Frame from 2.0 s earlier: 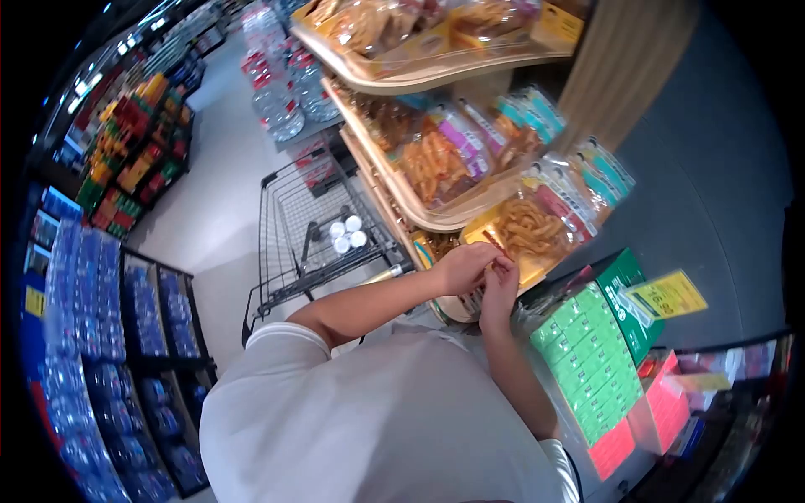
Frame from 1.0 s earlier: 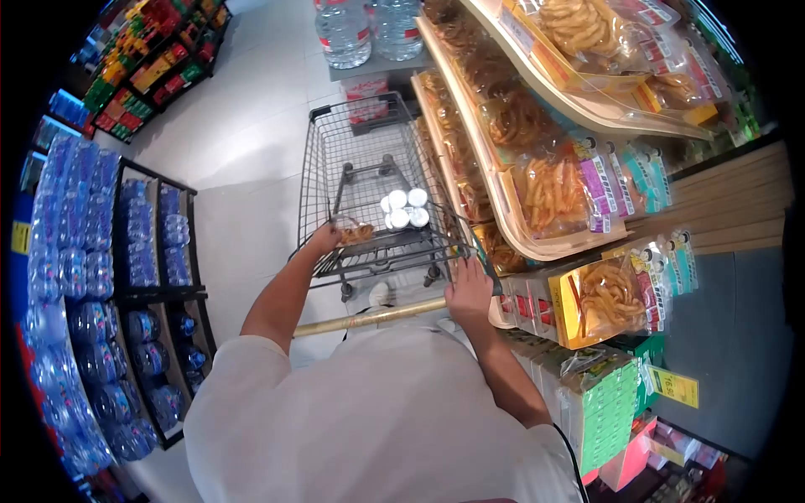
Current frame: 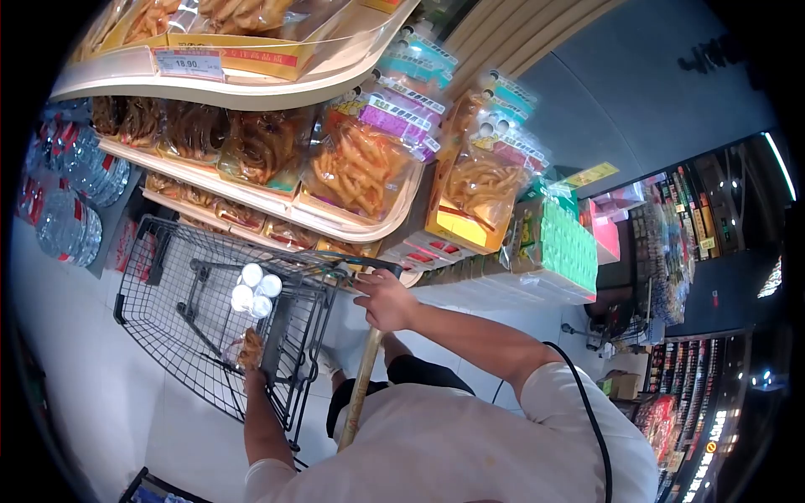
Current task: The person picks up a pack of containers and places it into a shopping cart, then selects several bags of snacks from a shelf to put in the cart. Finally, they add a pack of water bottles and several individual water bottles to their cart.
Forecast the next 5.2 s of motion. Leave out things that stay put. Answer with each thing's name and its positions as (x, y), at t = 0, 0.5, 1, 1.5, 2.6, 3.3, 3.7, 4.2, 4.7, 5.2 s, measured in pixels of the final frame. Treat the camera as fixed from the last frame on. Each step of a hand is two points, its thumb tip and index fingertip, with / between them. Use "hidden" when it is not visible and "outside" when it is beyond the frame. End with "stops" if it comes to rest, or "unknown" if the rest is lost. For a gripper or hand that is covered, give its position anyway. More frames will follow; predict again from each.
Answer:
wire shopping cart with gold handle: (229, 308) (239, 316) (260, 340) (338, 352) (348, 298) stops
chicken feet snack bag with red label: (248, 350) (253, 353) (249, 365) (327, 365) (554, 224) (487, 185) (478, 186) stops
left hand: (259, 370)/(251, 369) (257, 375)/(250, 375) (242, 375)/(236, 375) (298, 371)/(296, 371) (594, 194)/(601, 172) (475, 209)/(456, 168) (466, 203)/(453, 169) (476, 190)/(459, 166) (469, 193)/(455, 162) (468, 201)/(453, 162)
right hand: (369, 314)/(363, 304) (370, 317)/(368, 311) (375, 325)/(376, 320) (406, 336)/(393, 299) (532, 247)/(529, 232) (503, 219)/(518, 201) (496, 216)/(518, 197) (498, 228)/(526, 205) (500, 225)/(525, 207) (502, 237)/(532, 216)

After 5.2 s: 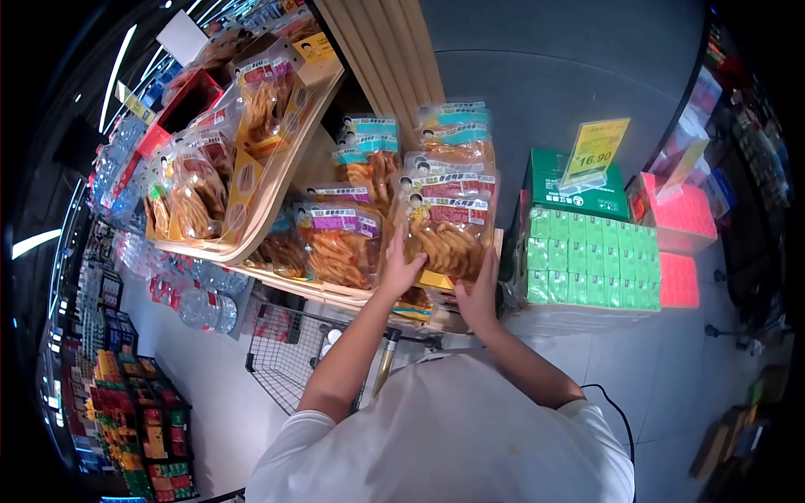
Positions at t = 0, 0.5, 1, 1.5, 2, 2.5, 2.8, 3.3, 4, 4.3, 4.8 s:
wire shopping cart with gold handle: (302, 352) (302, 352) (302, 352) (299, 381) (288, 392) (276, 399) (277, 411) (270, 438) (271, 447) (250, 451) (220, 449)
left hand: (423, 255)/(399, 225) (384, 293)/(369, 275) (353, 358)/(345, 353) (319, 419)/(314, 420) (337, 417)/(348, 420) (325, 427)/(336, 432) (324, 441)/(335, 440) (304, 465)/(299, 462) (318, 462)/(313, 466) (292, 462)/(287, 465) (257, 461)/(253, 463)
right hand: (461, 281)/(492, 247) (447, 302)/(450, 283) (417, 344)/(409, 335) (387, 369)/(391, 364) (367, 397)/(375, 397) (363, 409)/(367, 411) (364, 421)/(369, 424) (368, 438)/(375, 441) (518, 412)/(522, 413) (496, 434)/(502, 436) (391, 470)/(397, 465)

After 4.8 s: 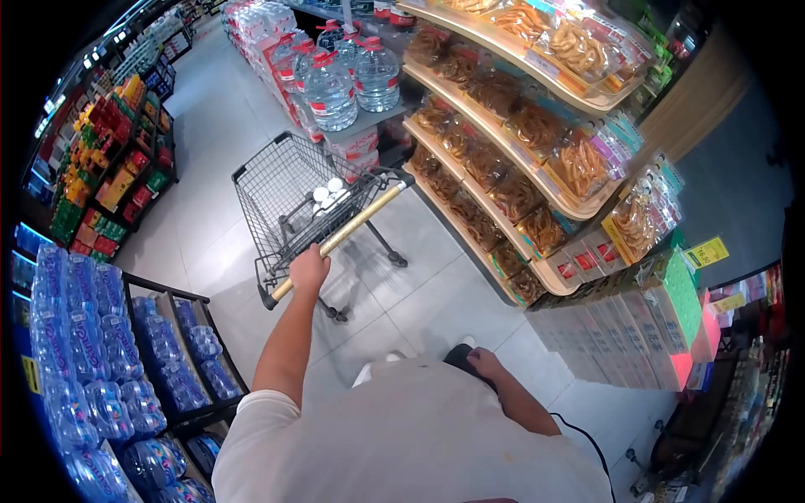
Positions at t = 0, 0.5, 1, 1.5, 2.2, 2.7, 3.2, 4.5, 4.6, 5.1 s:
wire shopping cart with gold handle: (304, 207) (290, 188) (295, 171) (307, 146) (336, 136) (381, 115) (377, 123) (367, 130) (361, 124) (361, 124)
left hand: (326, 257)/(316, 256) (304, 253)/(293, 252) (305, 256)/(295, 253) (341, 210)/(335, 197) (389, 188)/(383, 189) (433, 160)/(418, 165) (436, 159)/(434, 156) (432, 168)/(430, 164) (438, 163)/(437, 160) (507, 114)/(508, 110)
right hand: (467, 357)/(470, 355) (474, 343)/(481, 348) (416, 243)/(418, 246) (472, 291)/(475, 296) (540, 153)/(547, 151) (553, 117)/(565, 115) (576, 124)/(571, 120) (562, 143)/(573, 128) (564, 148)/(571, 133) (545, 164)/(546, 153)

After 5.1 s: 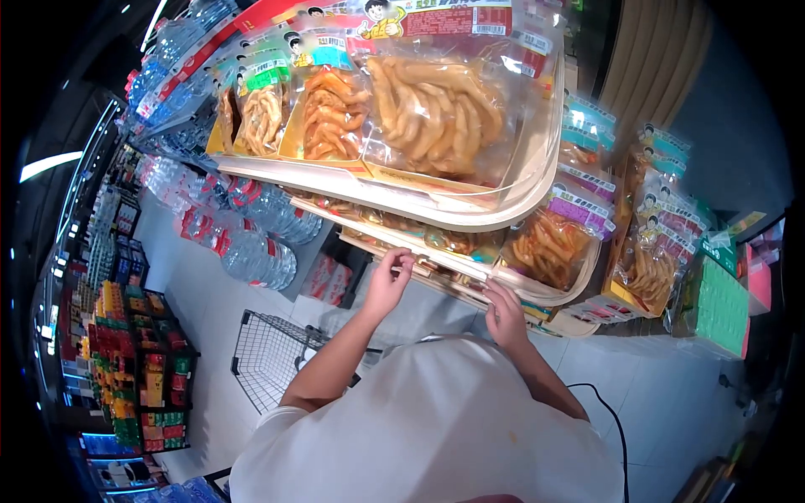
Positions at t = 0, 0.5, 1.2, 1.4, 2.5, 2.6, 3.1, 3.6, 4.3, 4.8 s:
chicken feet snack bag with teal label: hidden (395, 214) (384, 220) (340, 226) (265, 365) (266, 366) (272, 373) (261, 342) (289, 366) (287, 369)
chicken feet snack bag with teal label: hidden hidden hidden hidden (392, 196) (393, 195) (388, 198) (299, 334) (276, 361) (268, 365)
left hand: (410, 263)/(408, 252) (420, 222)/(414, 203) (374, 212)/(373, 209) (338, 236)/(341, 225) (257, 389)/(266, 380) (258, 391)/(267, 382) (266, 397)/(274, 387) (275, 390)/(258, 368) (267, 382)/(267, 370) (267, 388)/(266, 379)
right hand: (492, 305)/(486, 291) (499, 308)/(494, 293) (494, 321)/(490, 306) (482, 309)/(476, 295) (398, 199)/(412, 193) (398, 203)/(418, 193) (394, 201)/(414, 194) (302, 340)/(306, 328) (289, 377)/(286, 363) (275, 375)/(273, 353)

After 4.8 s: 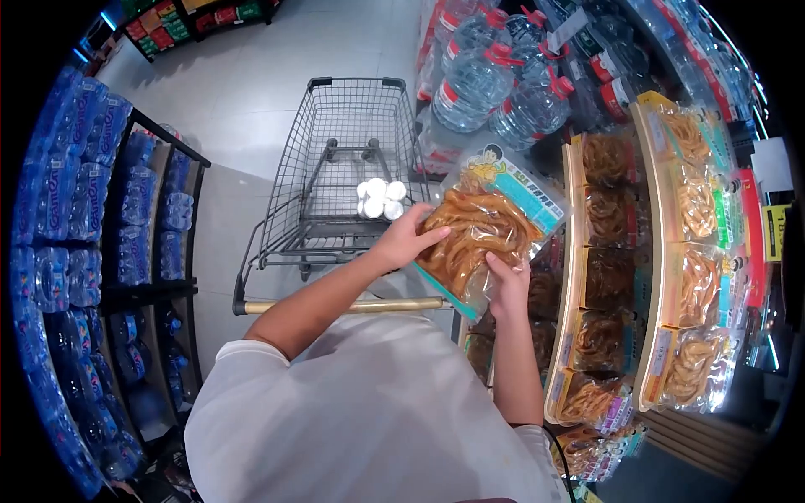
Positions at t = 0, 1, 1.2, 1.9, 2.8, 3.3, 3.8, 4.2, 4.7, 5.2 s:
wire shopping cart with gold handle: (352, 186) (352, 186) (352, 186) (352, 186) (352, 186) (352, 186) (352, 186) (352, 186) (360, 183) (360, 156)
chicken feet snack bag with teal label: (473, 245) (360, 154) (336, 161) (326, 211) (332, 209) (338, 210) (349, 216) (318, 151) stops
chicken feet snack bag with teal label: (487, 230) (354, 160) (334, 167) (329, 210) (338, 209) (342, 209) (353, 215) (318, 159) stops
left hand: (448, 232)/(437, 210) (330, 153)/(329, 157) (325, 154)/(326, 158) (337, 209)/(330, 215) (324, 221)/(317, 210) (334, 205)/(330, 203) (350, 232)/(343, 229) (412, 268)/(398, 250) (394, 254)/(388, 253) (377, 221)/(370, 220)
right hand: (489, 255)/(503, 233) (498, 281)/(520, 262) (502, 336)/(521, 323) (468, 385)/(475, 380) (454, 389)/(458, 386) (461, 363)/(464, 360) (474, 360)/(474, 360) (487, 360)/(486, 360) (487, 353)/(487, 353) (471, 340)/(471, 340)

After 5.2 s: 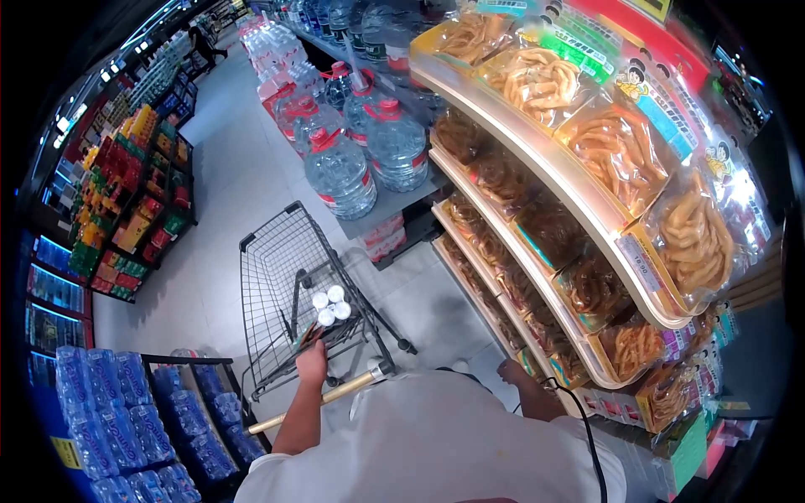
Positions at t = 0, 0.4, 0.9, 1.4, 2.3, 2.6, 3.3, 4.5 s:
wire shopping cart with gold handle: (302, 299) (288, 272) (278, 265) (286, 250) (262, 234) (246, 219) (225, 187) (233, 138)
left hand: (325, 347)/(320, 350) (294, 319)/(289, 321) (273, 306)/(269, 298) (228, 321)/(217, 314) (213, 298)/(205, 294) (194, 276)/(188, 272) (178, 225)/(179, 230) (201, 162)/(204, 162)
right hand: (496, 370)/(498, 369) (397, 332)/(400, 331) (319, 330)/(332, 315) (345, 292)/(346, 278) (311, 245)/(313, 237) (274, 231)/(277, 224) (239, 193)/(242, 190) (248, 127)/(255, 125)

